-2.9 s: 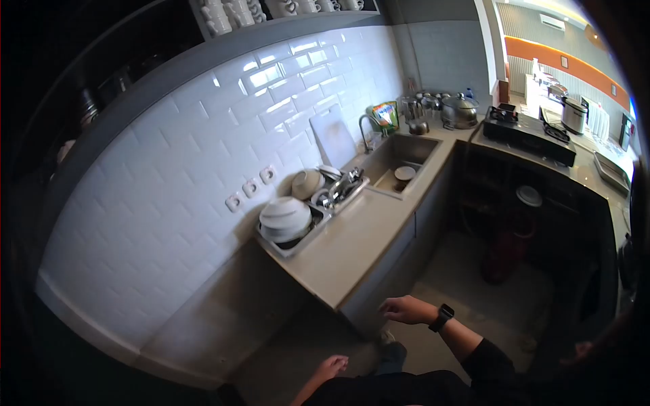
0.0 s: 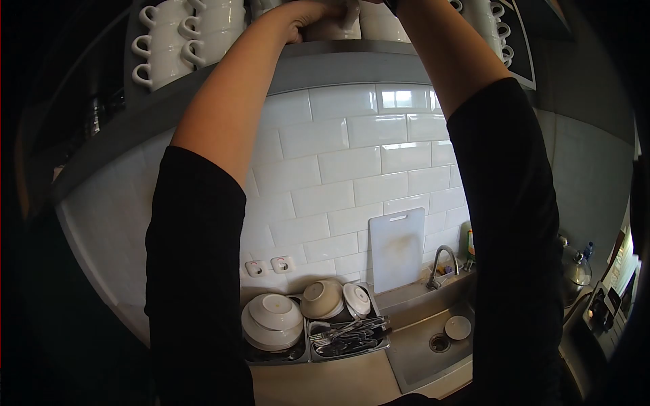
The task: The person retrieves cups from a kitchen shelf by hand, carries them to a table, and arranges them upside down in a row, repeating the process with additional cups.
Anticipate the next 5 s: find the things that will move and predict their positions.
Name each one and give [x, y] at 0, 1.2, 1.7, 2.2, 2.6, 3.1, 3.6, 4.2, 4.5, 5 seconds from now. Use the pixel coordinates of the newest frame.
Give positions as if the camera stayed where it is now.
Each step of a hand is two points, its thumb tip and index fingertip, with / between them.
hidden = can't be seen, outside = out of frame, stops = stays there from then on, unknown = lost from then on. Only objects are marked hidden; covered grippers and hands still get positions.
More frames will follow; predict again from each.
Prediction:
white ceramic cup: hidden hidden hidden hidden [293, 361] outside hidden hidden hidden hidden
white ceramic cup: hidden hidden hidden hidden [310, 400] outside hidden hidden hidden hidden
white ceramic cup: [331, 28] hidden hidden hidden outside outside hidden hidden hidden hidden

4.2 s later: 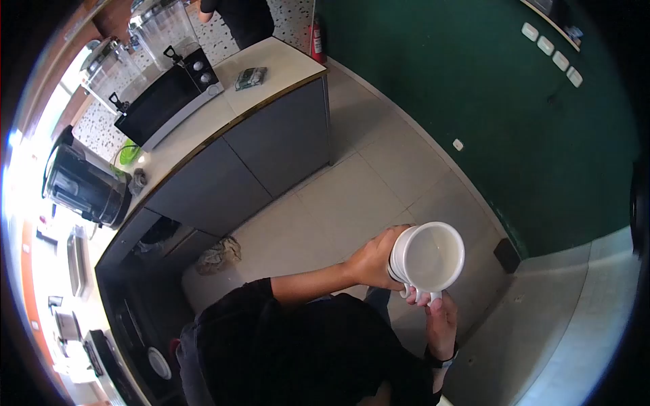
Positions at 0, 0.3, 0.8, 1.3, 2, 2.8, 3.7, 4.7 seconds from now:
white ceramic cup: [431, 258] [465, 170] [403, 72] [363, 18] [340, 4] outside outside [220, 12]
white ceramic cup: [397, 264] [441, 177] [393, 82] [354, 25] hidden hidden hidden [221, 14]
white ceramic cup: [392, 271] [400, 177] [397, 86] [358, 27] hidden hidden hidden [223, 13]
left hand: [404, 286]/[411, 226] [450, 204]/[439, 153] [408, 99]/[383, 73] [371, 38]/[348, 23] [352, 15]/[331, 11] [317, 7]/[300, 5] [303, 2]/[286, 1] [227, 15]/[213, 16]
right hand: [437, 298]/[419, 301] [486, 190]/[475, 203] [425, 71]/[421, 81] [377, 15]/[374, 21] outside outside outside [227, 4]/[228, 7]

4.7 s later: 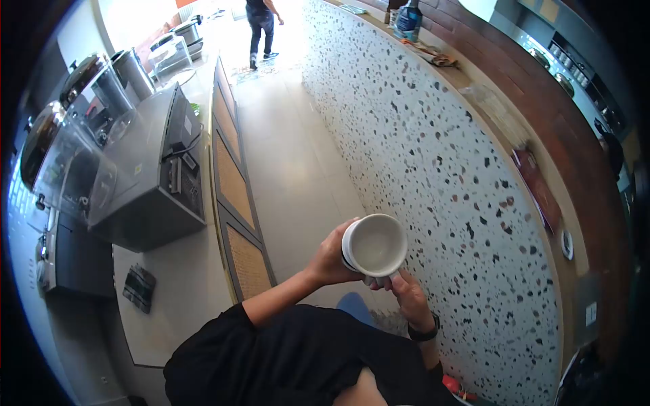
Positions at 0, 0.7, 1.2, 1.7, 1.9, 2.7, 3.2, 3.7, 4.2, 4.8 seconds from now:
white ceramic cup: [377, 245] [314, 97] [280, 64] [276, 44] [272, 39] [238, 24] [252, 14] [253, 8] [260, 2] outside
white ceramic cup: [349, 254] [296, 111] [281, 72] [267, 48] [268, 43] [239, 26] hidden hidden hidden outside
left hand: [370, 272]/[359, 219] [331, 123]/[302, 103] [293, 82]/[274, 71] [281, 56]/[269, 45] [278, 50]/[267, 42] [246, 29]/[239, 28] [254, 20]/[251, 17] [256, 13]/[254, 11] [262, 7]/[261, 6] [287, 0]/outside
right hand: [398, 276]/[380, 282] [338, 91]/[333, 104] [292, 55]/[289, 64] [283, 39]/[279, 45] [279, 33]/[275, 39] [244, 17]/[243, 21] [255, 10]/[252, 13] [257, 3]/[256, 6] outside/[261, 1] outside

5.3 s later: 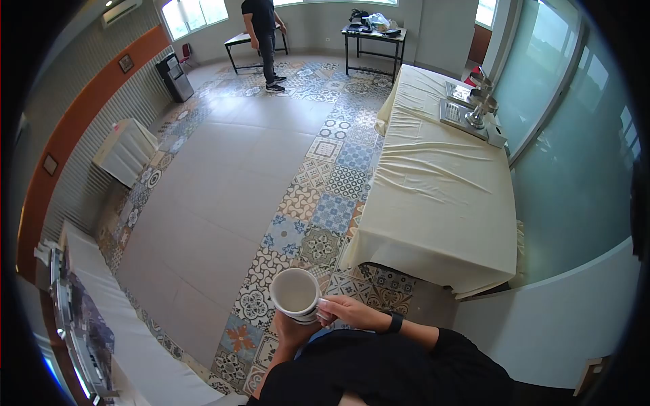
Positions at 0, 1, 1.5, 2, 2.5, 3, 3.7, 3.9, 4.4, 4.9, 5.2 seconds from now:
white ceramic cup: [295, 291] [353, 116] [402, 114] [419, 106] [441, 133] [450, 156] [443, 165] [439, 166] [436, 163] [438, 149] [442, 143]
white ceramic cup: [302, 316] [339, 127] [389, 120] [406, 109] [429, 134] [438, 158] [433, 166] [429, 168] [427, 173] [424, 178] [424, 178]
white ceramic cup: [305, 322] [336, 119] [384, 108] [405, 98] [422, 131] [433, 134] [428, 140] stops
left hand: [328, 319]/[311, 301] [346, 135]/[345, 111] [384, 118]/[398, 105] [405, 106]/[419, 102] [414, 135]/[432, 131] [425, 139]/[441, 132] [421, 143]/[437, 137] [426, 140]/[440, 135] [436, 160]/[440, 152] [438, 147]/[438, 145] [441, 133]/[444, 141]
right hand: [322, 302]/[330, 317] [362, 113]/[351, 117] [405, 112]/[396, 114] [419, 103]/[411, 102] [438, 132]/[432, 132] [446, 156]/[440, 155] [440, 166]/[436, 165] [437, 168]/[433, 167] [430, 168]/[426, 168] [438, 162]/[438, 164] [447, 139]/[450, 145]

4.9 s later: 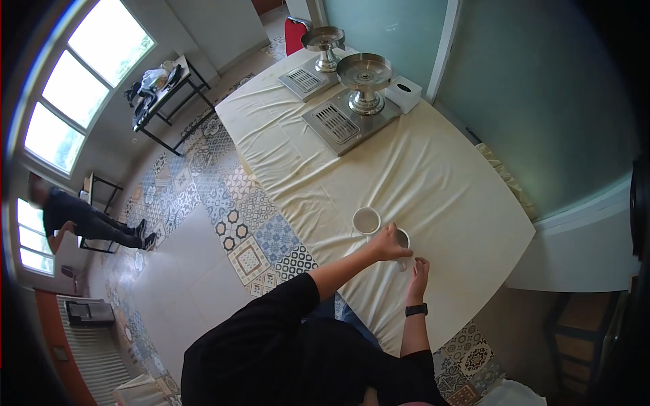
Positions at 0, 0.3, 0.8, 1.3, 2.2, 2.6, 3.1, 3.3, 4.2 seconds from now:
white ceramic cup: [400, 241] [406, 240] [404, 190] [417, 131] [422, 123] stops
white ceramic cup: [402, 260] [402, 260] [402, 260] [402, 260] [402, 260] [394, 255] [396, 253] [396, 251] [409, 214]
left hand: [408, 253]/[393, 232] [405, 244]/[403, 229] [368, 185]/[369, 175] [348, 194]/[352, 181] stops
right hand: [419, 261]/[416, 256] [420, 245]/[419, 233] [400, 186]/[416, 183] [410, 131]/[428, 122] [410, 208]/[418, 210] [381, 244]/[403, 225] [384, 246]/[403, 226] [386, 244]/[404, 227] [415, 145]/[427, 135]

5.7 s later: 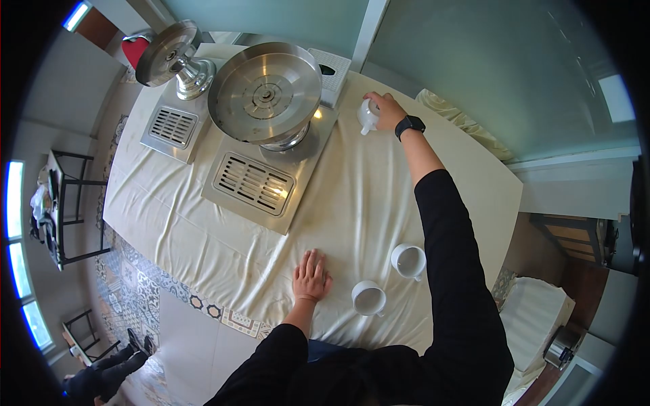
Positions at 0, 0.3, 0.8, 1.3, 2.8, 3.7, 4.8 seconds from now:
white ceramic cup: [370, 115] [368, 102] [370, 101] [375, 97] stops
white ceramic cup: [408, 261] [408, 261] [408, 261] [408, 261] [397, 192] [398, 192] [402, 109]
right hand: [375, 124]/[364, 98] [376, 104]/[360, 83] [373, 103]/[362, 81] [403, 215]/[410, 199] [419, 193]/[404, 193] [400, 203]/[400, 176] [398, 118]/[402, 90]

